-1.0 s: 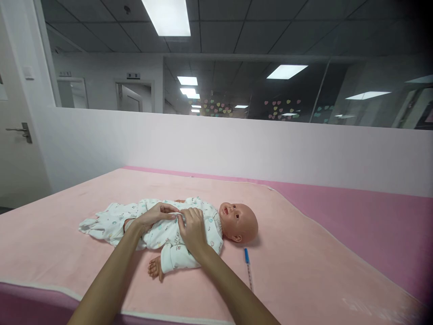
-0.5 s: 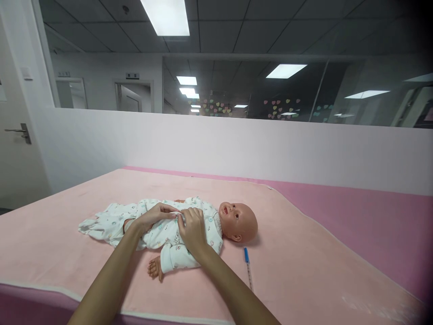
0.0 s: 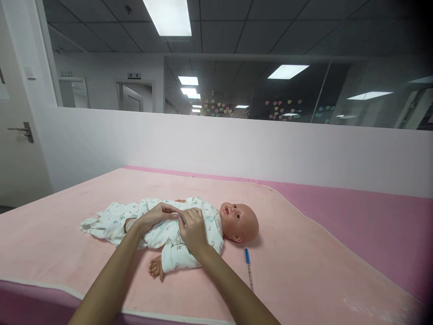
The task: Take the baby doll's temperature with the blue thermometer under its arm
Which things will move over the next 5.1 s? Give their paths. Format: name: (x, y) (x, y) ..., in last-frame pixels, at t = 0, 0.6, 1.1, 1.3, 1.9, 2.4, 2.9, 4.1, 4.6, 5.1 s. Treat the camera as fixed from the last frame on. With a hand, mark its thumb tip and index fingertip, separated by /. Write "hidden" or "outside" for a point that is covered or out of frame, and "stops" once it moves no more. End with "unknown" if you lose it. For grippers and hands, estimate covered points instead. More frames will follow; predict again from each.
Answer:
thermometer with blue cap: (249, 269) (249, 269) (249, 269) (249, 269) (249, 269) (249, 269) (249, 269) (249, 269) (250, 263) (233, 247)
left hand: (179, 218)/(184, 214) (179, 218)/(185, 215) (178, 219)/(183, 216) (179, 218)/(183, 215) (176, 220)/(178, 218) (176, 217)/(177, 219) (179, 214)/(182, 213) (175, 200)/(175, 196) (171, 197)/(171, 194) (188, 210)/(193, 205)
right hand: (181, 216)/(177, 215) (184, 217)/(176, 214) (184, 216)/(177, 214) (183, 215)/(178, 214) (184, 215)/(178, 214) (183, 216)/(177, 214) (181, 218)/(177, 211) (183, 217)/(180, 214) (245, 255)/(247, 252) (250, 263)/(242, 264)

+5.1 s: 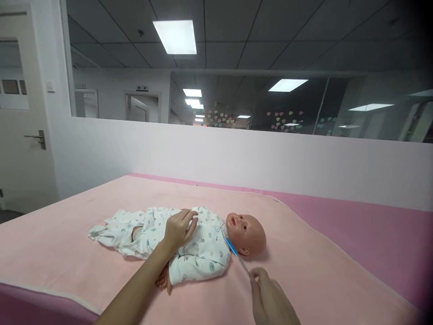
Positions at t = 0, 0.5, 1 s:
thermometer with blue cap: (241, 260) (198, 222) (202, 221)
left hand: (195, 219)/(199, 215) (192, 219)/(187, 228) (188, 214)/(188, 213)
right hand: (259, 277)/(251, 279) (203, 216)/(203, 222) (202, 209)/(202, 219)

